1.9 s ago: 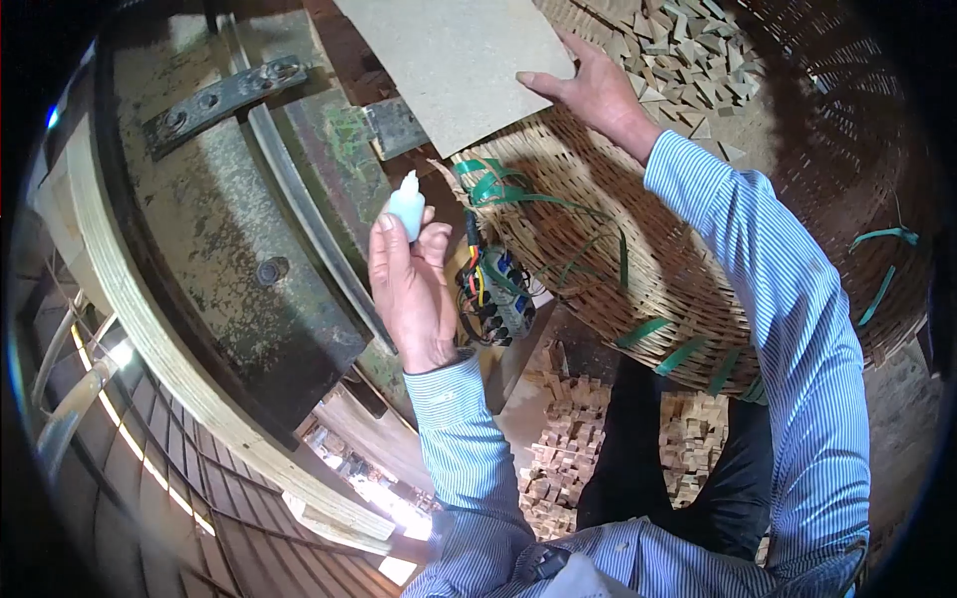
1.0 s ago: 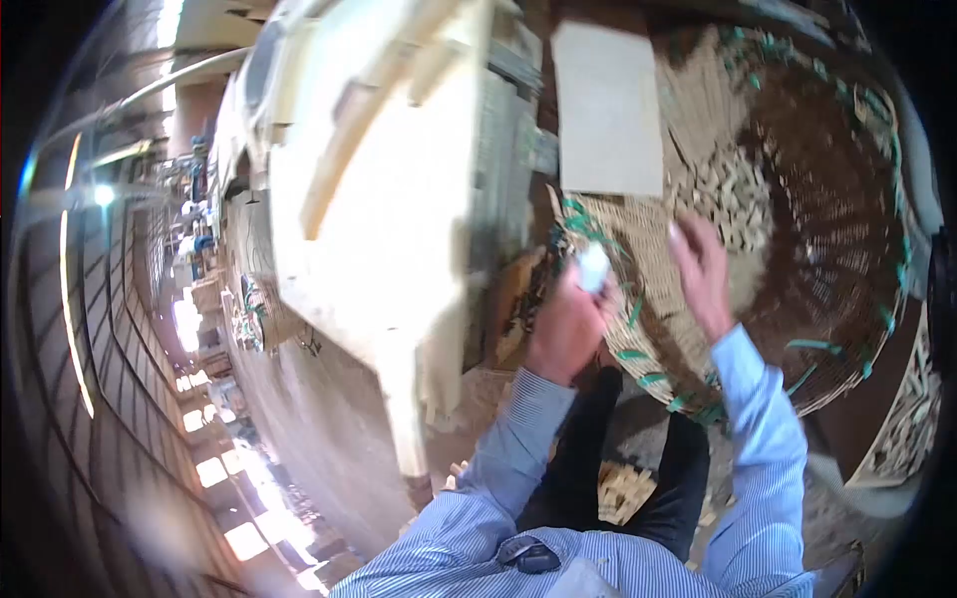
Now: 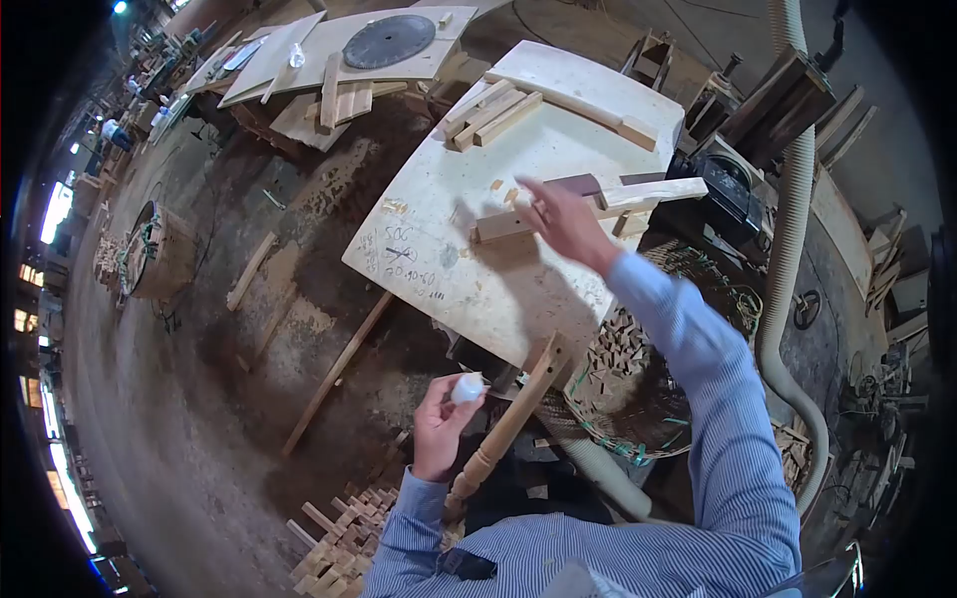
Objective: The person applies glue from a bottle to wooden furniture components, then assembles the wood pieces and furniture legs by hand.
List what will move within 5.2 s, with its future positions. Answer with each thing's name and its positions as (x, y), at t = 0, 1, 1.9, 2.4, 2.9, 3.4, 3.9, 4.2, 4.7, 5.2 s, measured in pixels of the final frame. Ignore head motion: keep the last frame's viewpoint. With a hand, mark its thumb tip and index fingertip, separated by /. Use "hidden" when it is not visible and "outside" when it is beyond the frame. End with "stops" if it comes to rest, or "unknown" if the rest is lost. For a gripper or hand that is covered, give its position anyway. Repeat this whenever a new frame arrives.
small white glue bottle: (468, 389) (422, 394) (436, 346) (473, 255) (476, 256) (476, 259) (476, 258) (477, 257) (470, 256) (454, 264)
short straight wooden stick: (508, 118) (513, 114) (558, 155) (502, 227) (490, 227) (485, 216) (482, 202) (478, 206) (512, 202) (472, 255)
left hand: (477, 399)/(469, 378) (427, 401)/(420, 385) (445, 357)/(435, 337) (481, 261)/(467, 253) (484, 263)/(471, 253) (482, 263)/(473, 258) (477, 256)/(476, 260) (474, 255)/(479, 261) (465, 257)/(469, 254) (465, 277)/(454, 255)
right hand: (521, 209)/(521, 179) (483, 130)/(494, 120) (560, 186)/(555, 179) (532, 268)/(533, 229) (524, 267)/(514, 226) (524, 252)/(525, 208) (525, 255)/(515, 210) (523, 258)/(512, 214) (535, 237)/(539, 210) (510, 268)/(514, 251)

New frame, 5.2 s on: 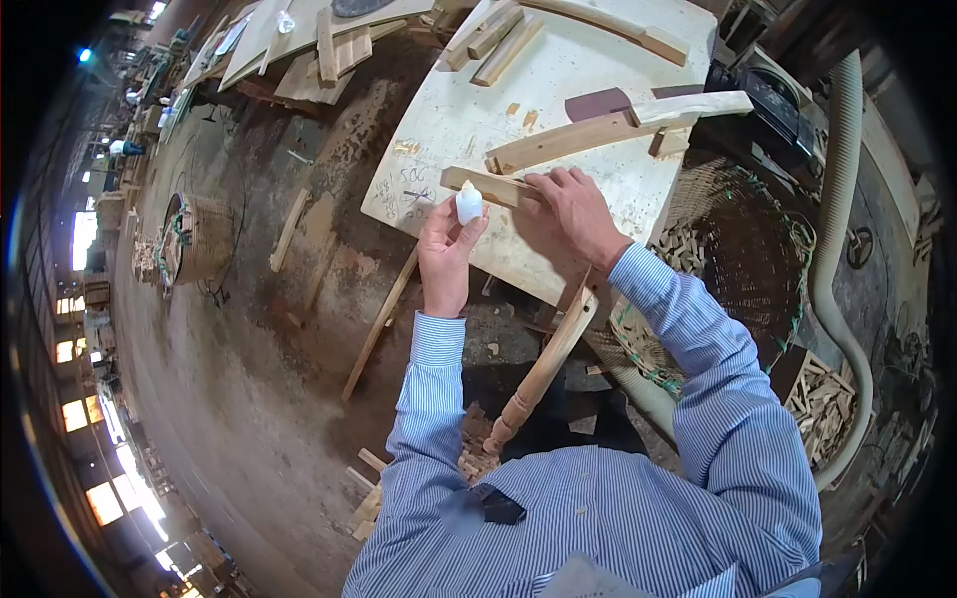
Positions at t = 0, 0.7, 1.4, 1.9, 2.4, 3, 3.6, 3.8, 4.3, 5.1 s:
small white glue bottle: (468, 203) (704, 338) (623, 259) (609, 247) (604, 236) (604, 230) (604, 229) (609, 231) (620, 196) (621, 194)
short straight wooden stick: (492, 188) (519, 200) stops
left hand: (481, 216)/(468, 193) (695, 355)/(698, 329) (627, 269)/(619, 257) (613, 255)/(605, 245) (606, 242)/(601, 235) (606, 235)/(598, 228) (608, 232)/(598, 225) (611, 236)/(604, 227) (624, 200)/(615, 196) (627, 196)/(615, 199)
right hand: (533, 200)/(536, 180) (704, 351)/(708, 331) (659, 228)/(676, 220) (650, 214)/(666, 204) (647, 214)/(663, 207) (647, 214)/(661, 209) (648, 214)/(662, 208) stops

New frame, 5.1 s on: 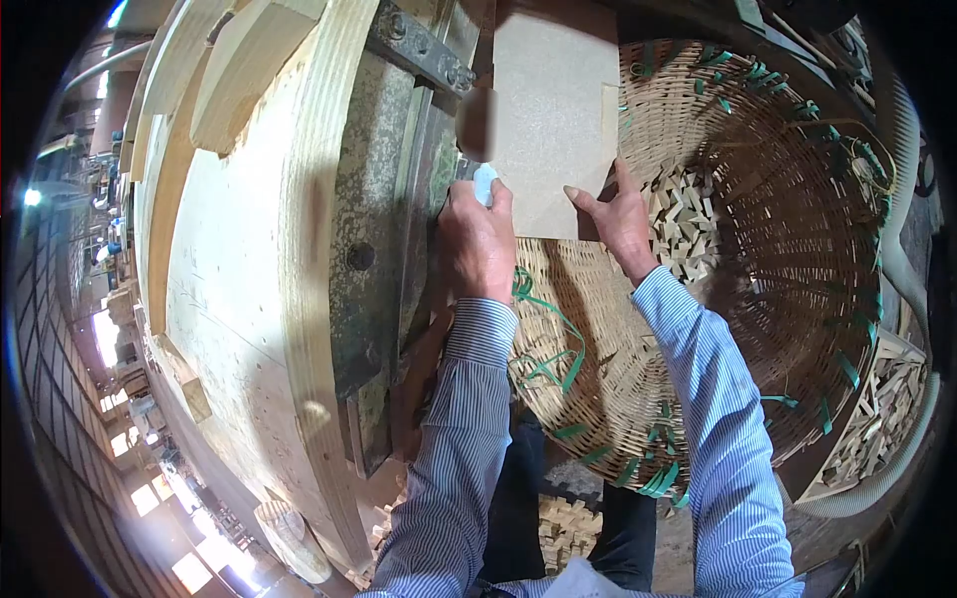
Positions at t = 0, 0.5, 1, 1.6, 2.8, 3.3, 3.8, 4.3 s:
small white glue bottle: (484, 184) (486, 203) (483, 185) (495, 242) (554, 279) (670, 315) (729, 305) (600, 53)
left hand: (497, 183)/(477, 197) (498, 205)/(484, 213) (495, 185)/(482, 196) (501, 254)/(493, 248) (554, 299)/(541, 277) (667, 354)/(653, 308) outside (338, 499)/(247, 375)
right hand: (572, 194)/(618, 162) (572, 192)/(616, 160) (573, 193)/(613, 163) (569, 193)/(617, 162) (599, 295)/(599, 258) (667, 343)/(669, 292) (727, 328)/(727, 287) (593, 61)/(601, 50)

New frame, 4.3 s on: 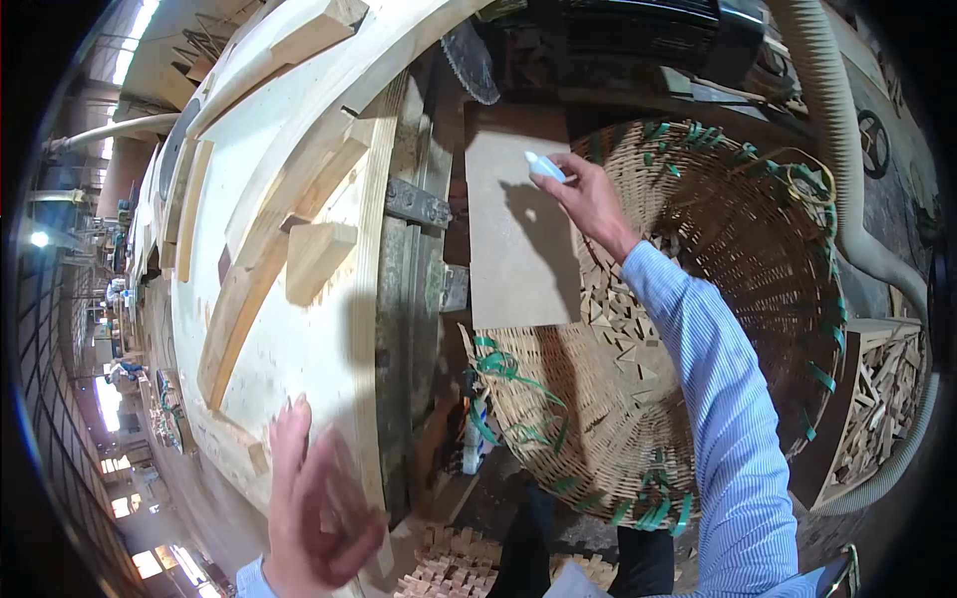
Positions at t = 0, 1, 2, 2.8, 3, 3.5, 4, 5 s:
small white glue bottle: (546, 169) (502, 100) (775, 415) (853, 487) (848, 488) (806, 496) (793, 486) (770, 486)
left hand: (374, 520)/(323, 431) (354, 485)/(345, 439) (370, 496)/(328, 410) (427, 508)/(413, 465) (607, 472)/(636, 423) (549, 178)/(525, 157) (547, 118)/(511, 97) (535, 85)/(531, 69)
right hand: (539, 180)/(548, 163) (488, 119)/(506, 118) (754, 428)/(784, 397) (843, 494)/(861, 480) (836, 493)/(854, 479) (795, 502)/(810, 483) (778, 493)/(798, 472) (751, 495)/(768, 480)

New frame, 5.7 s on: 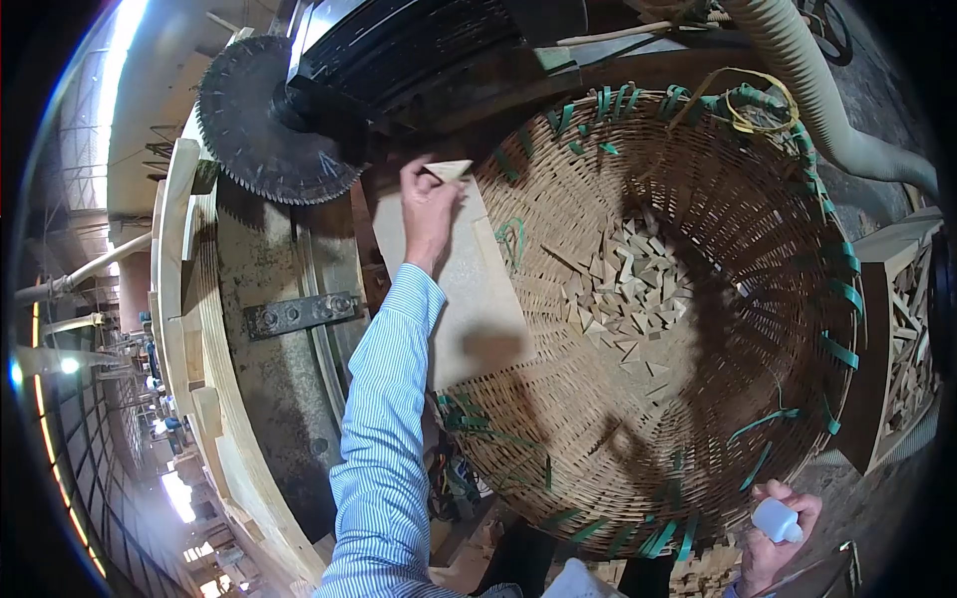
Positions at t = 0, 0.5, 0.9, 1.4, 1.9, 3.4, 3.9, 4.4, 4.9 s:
small white glue bottle: (776, 520) (779, 527) (775, 526) (771, 520) (782, 525) (488, 278) (387, 182) (384, 178) (384, 174)
small triangular wood block: (449, 170) (441, 155) (478, 169) (532, 191) (591, 220) (494, 496) hidden hidden hidden
left hand: (453, 182)/(424, 157) (472, 164)/(446, 156) (415, 146)/(405, 97) (407, 151)/(401, 123) (569, 227)/(579, 201) (499, 509)/(473, 488) (487, 552)/(489, 529) (509, 544)/(502, 526) (509, 538)/(506, 519)
right hand: (752, 536)/(787, 498) (755, 542)/(790, 503) (773, 535)/(779, 521) (769, 527)/(773, 511) (759, 547)/(795, 502) (490, 300)/(499, 265) (382, 192)/(398, 174) (377, 188)/(400, 180) (375, 180)/(402, 179)

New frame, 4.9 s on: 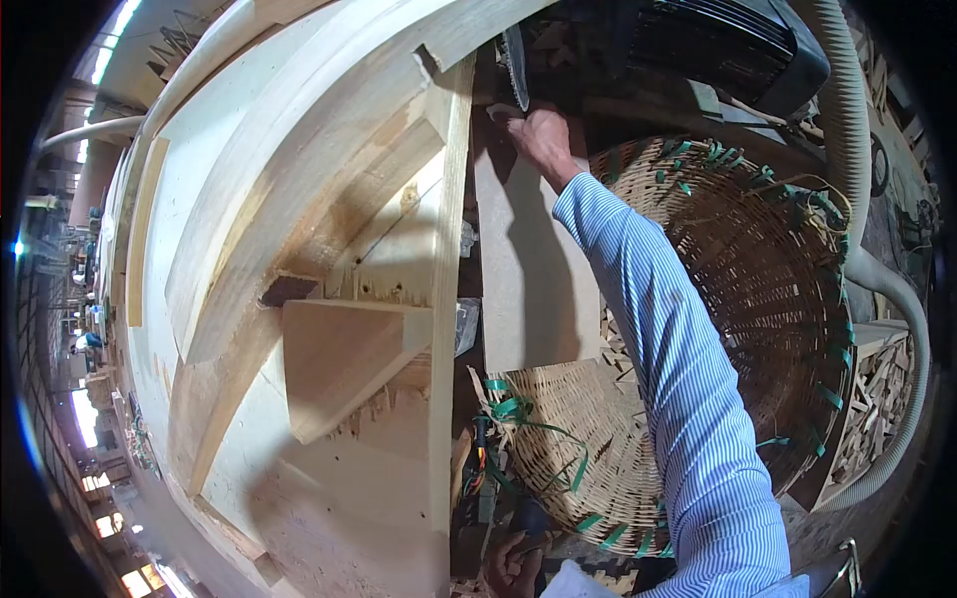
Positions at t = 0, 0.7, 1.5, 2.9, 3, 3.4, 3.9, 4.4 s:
small white glue bottle: (510, 118) (588, 171) (762, 397) (786, 436) (788, 437) (791, 445) (792, 449) (798, 455)
small triangular wood block: hidden (556, 537) (516, 153) hidden hidden hidden hidden hidden
left hand: (523, 543)/(515, 523) (542, 541)/(528, 520) (526, 157)/(500, 150) (473, 135)/(469, 141) (481, 135)/(475, 140) (434, 139)/(430, 141) (483, 129)/(480, 140) (487, 128)/(487, 140)
right hand: (502, 119)/(523, 133) (590, 170)/(585, 172) (770, 405)/(758, 387) (795, 442)/(780, 427) (799, 443)/(783, 428) (803, 452)/(786, 438) (802, 456)/(786, 442) (809, 460)/(790, 449)

